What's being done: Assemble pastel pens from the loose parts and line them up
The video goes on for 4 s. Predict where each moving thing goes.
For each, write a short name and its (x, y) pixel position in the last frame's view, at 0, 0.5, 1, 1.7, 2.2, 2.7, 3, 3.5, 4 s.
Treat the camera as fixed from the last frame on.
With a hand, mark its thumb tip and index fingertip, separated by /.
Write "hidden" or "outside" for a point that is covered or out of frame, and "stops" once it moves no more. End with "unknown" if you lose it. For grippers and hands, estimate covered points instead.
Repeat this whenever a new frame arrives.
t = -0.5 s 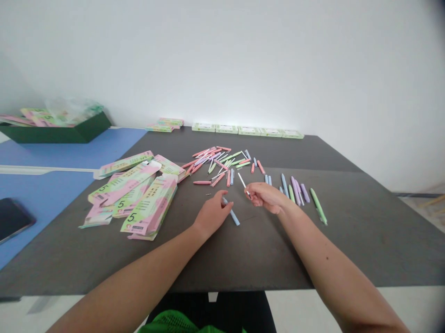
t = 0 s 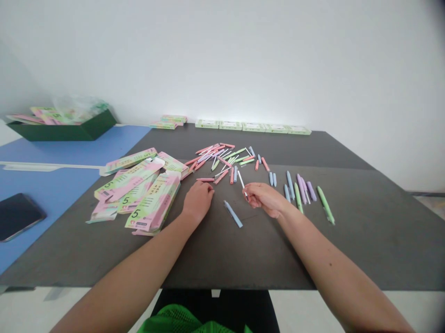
light blue pen barrel: (234, 214) (234, 214) (234, 214) (234, 214) (234, 214) (241, 195) (256, 182) (274, 174) (243, 197)
white pen refill: (242, 183) (265, 174) (264, 177) (250, 182) (220, 173) (223, 173) (228, 173) (233, 177) (228, 171)
tiny metal pen spring: (212, 191) (234, 191) (237, 191) (236, 192) hidden hidden hidden hidden hidden
left hand: (212, 190)/(212, 191) (237, 191)/(236, 194) (236, 191)/(236, 195) (236, 195)/(238, 193) (222, 183)/(222, 186) (224, 183)/(225, 186) (226, 185)/(227, 188) (229, 187)/(230, 190) (226, 186)/(226, 187)
right hand: (243, 191)/(245, 195) (252, 180)/(250, 181) (250, 184)/(247, 183) (238, 191)/(234, 191) (236, 198)/(238, 203) (240, 193)/(242, 202) (254, 181)/(253, 185) (273, 174)/(269, 175) (239, 201)/(241, 205)

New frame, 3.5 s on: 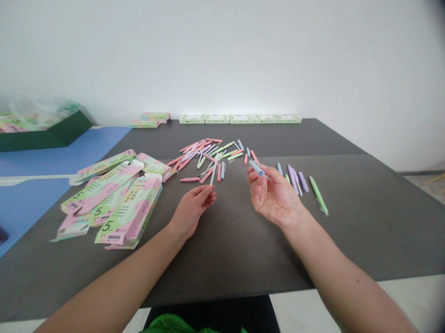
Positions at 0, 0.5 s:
light blue pen barrel: (257, 168) (229, 195)
right hand: (258, 168)/(253, 170) (227, 200)/(229, 204)

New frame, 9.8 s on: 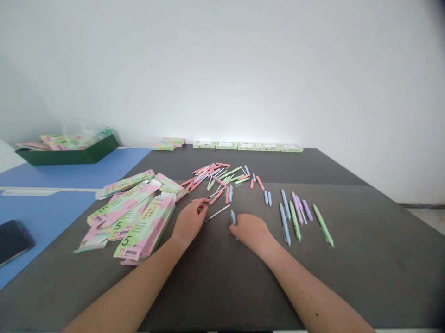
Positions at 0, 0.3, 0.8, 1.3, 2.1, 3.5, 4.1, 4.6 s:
light blue pen barrel: (234, 219) (240, 214) (249, 198) (255, 196) (243, 205) (225, 237) stops
white pen refill: (218, 213) (220, 212) (224, 207) (236, 211) (226, 215) (224, 215) stops
left hand: (206, 206)/(209, 200) (211, 216)/(209, 218) (214, 214)/(214, 218) (225, 220)/(225, 227) (215, 218)/(215, 216) (231, 223)/(232, 233) stops
right hand: (235, 224)/(238, 227) (240, 214)/(243, 224) (248, 199)/(246, 202) (254, 196)/(253, 198) (242, 204)/(241, 208) (247, 175)/(241, 171) (218, 178)/(213, 171) (220, 176)/(215, 174)

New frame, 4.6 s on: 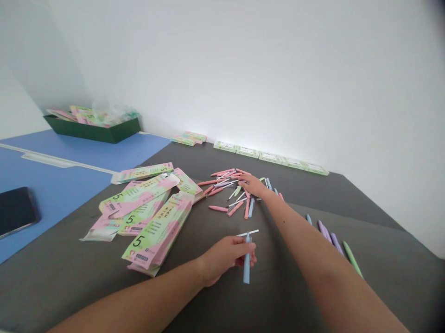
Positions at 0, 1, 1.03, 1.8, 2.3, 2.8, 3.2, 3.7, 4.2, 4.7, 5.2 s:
pile of loose pastel pen parts: (233, 187) (237, 188) (237, 188) (238, 187) (242, 188) stops
right hand: (240, 183)/(234, 180) (248, 181)/(243, 181) (249, 181)/(244, 181) (253, 192)/(249, 190) (258, 212)/(247, 209) (272, 213)/(267, 210) (303, 203)/(296, 202) (288, 208)/(285, 207) (261, 203)/(259, 199) (243, 195)/(239, 189) (251, 192)/(248, 186)

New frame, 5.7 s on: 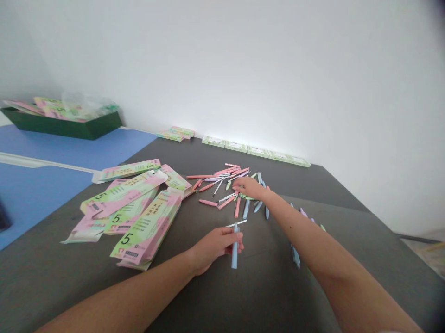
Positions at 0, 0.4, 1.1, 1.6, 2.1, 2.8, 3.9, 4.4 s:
light blue pen barrel: (235, 248) (235, 248) (234, 248) (234, 249) (233, 248) (214, 220) (210, 242) (210, 242)
white pen refill: (236, 224) (237, 223) (236, 223) (233, 225) (232, 225) (228, 238) stops
pink pen barrel: hidden hidden hidden hidden hidden (220, 172) (219, 205) (214, 202)
white pen refill: hidden hidden hidden hidden hidden (228, 186) (239, 228) (238, 231)
left hand: (244, 235)/(242, 243) (243, 235)/(242, 242) (244, 235)/(242, 244) (244, 235)/(243, 244) (245, 233)/(243, 242) (221, 223)/(215, 230) (222, 206)/(225, 210) (215, 203)/(219, 206)
right hand: (233, 188)/(231, 189) (228, 180)/(225, 176) (229, 176)/(228, 175) (225, 180)/(222, 177) (212, 188)/(212, 190) (217, 174)/(216, 175) (223, 208)/(224, 213) (227, 225)/(225, 218)

